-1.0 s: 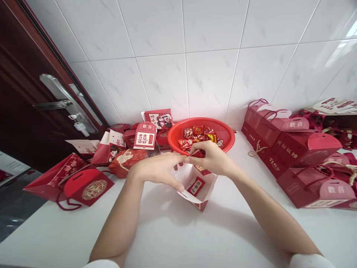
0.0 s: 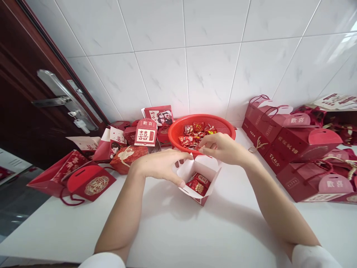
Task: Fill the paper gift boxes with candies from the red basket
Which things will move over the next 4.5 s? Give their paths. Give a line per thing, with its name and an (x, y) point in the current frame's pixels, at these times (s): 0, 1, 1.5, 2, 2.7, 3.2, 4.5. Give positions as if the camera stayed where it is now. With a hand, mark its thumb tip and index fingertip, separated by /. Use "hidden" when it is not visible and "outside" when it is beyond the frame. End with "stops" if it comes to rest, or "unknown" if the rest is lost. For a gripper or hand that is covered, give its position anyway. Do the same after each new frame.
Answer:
red paper gift box: (199, 182) (201, 187) (206, 190) (206, 189) (216, 185) (241, 192) (347, 167)
left hand: (185, 185)/(193, 160) (191, 190)/(194, 179) (199, 197)/(197, 194) (204, 183)/(198, 169) (219, 179)/(207, 173) (233, 186)/(227, 179) (204, 154)/(204, 149)
right hand: (201, 150)/(200, 152) (225, 206)/(222, 185) (215, 178)/(228, 173) (221, 178)/(215, 175) (217, 185)/(222, 169) (236, 189)/(238, 174) (276, 169)/(286, 156)

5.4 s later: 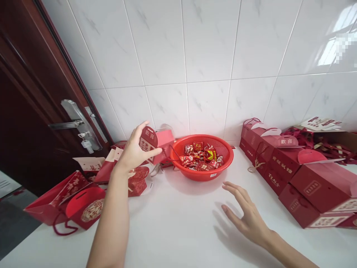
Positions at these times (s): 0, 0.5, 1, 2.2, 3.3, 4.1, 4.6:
red paper gift box with cord handles: (157, 145) (219, 185) (224, 215) (228, 233) (212, 203) stops
left hand: (160, 147)/(148, 124) (215, 211)/(202, 190) (226, 225)/(206, 217) (215, 201)/(222, 202) (206, 226)/(197, 195) (205, 173)/(208, 159) (198, 145)/(199, 141)
right hand: (225, 202)/(222, 186) (221, 170)/(219, 160) (227, 197)/(220, 190) (224, 200)/(227, 204) (229, 214)/(218, 177) (211, 145)/(210, 145) (209, 145)/(210, 144)

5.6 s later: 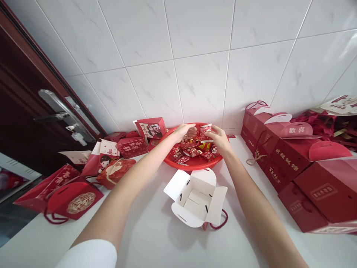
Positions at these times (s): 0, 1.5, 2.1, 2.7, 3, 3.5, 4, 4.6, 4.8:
left hand: (198, 127)/(196, 132) (188, 150)/(188, 146) (192, 170)/(192, 167) (192, 157)/(195, 154) (193, 143)/(191, 141) (190, 145)/(191, 143) (205, 162)/(211, 160) (193, 152)/(195, 152) (197, 157)/(203, 158)

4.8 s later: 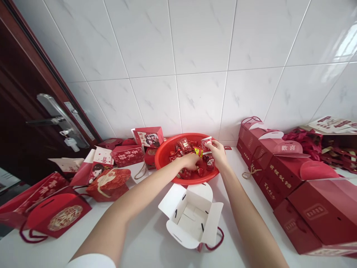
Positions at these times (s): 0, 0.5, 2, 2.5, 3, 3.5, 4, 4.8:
left hand: (194, 169)/(201, 170) (208, 167)/(211, 166) (195, 165)/(202, 161) (195, 158)/(200, 151) (203, 142)/(199, 141) (204, 142)/(204, 137) (194, 161)/(197, 160) (192, 147)/(191, 141)

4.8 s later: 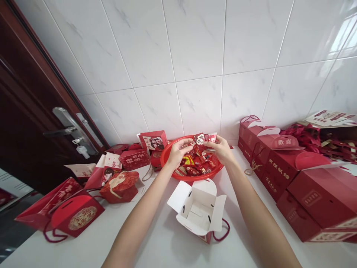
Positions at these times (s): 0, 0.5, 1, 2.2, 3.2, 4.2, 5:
red paper gift box with cord handles: (199, 211) (199, 211) (199, 211) (200, 212) (199, 216) (200, 233) (200, 229)
bunch of red and white wrapped candies: (206, 139) (202, 165) (198, 196) (195, 214) hidden hidden hidden
left hand: (194, 147)/(193, 141) (183, 179)/(188, 171) (179, 186)/(185, 178) (181, 208)/(182, 197) (193, 211)/(185, 203) (195, 229)/(192, 219) (196, 225)/(197, 207)
right hand: (203, 143)/(205, 139) (201, 177)/(201, 169) (199, 201)/(198, 198) (223, 204)/(226, 199) (211, 204)/(211, 206) (212, 214)/(213, 222) (216, 215)/(214, 201)

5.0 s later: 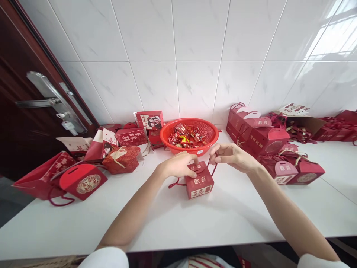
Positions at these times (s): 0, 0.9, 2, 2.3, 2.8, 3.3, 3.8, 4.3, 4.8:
red paper gift box with cord handles: (199, 180) (211, 170) (211, 171) (214, 169) (217, 169) (217, 170) (217, 171) (216, 170) (256, 169)
left hand: (196, 177)/(196, 167) (203, 148)/(203, 140) (204, 156)/(220, 152) (214, 152)/(219, 149) (211, 153)/(226, 146) (216, 164)/(211, 158) (216, 167)/(212, 165) (217, 166)/(215, 162) (211, 156)/(210, 146)
right hand: (215, 161)/(212, 157) (210, 169)/(206, 146) (211, 167)/(208, 163) (216, 157)/(213, 155) (212, 151)/(214, 154) (212, 150)/(216, 152) (210, 153)/(214, 155) (211, 151)/(214, 152) (276, 140)/(283, 141)

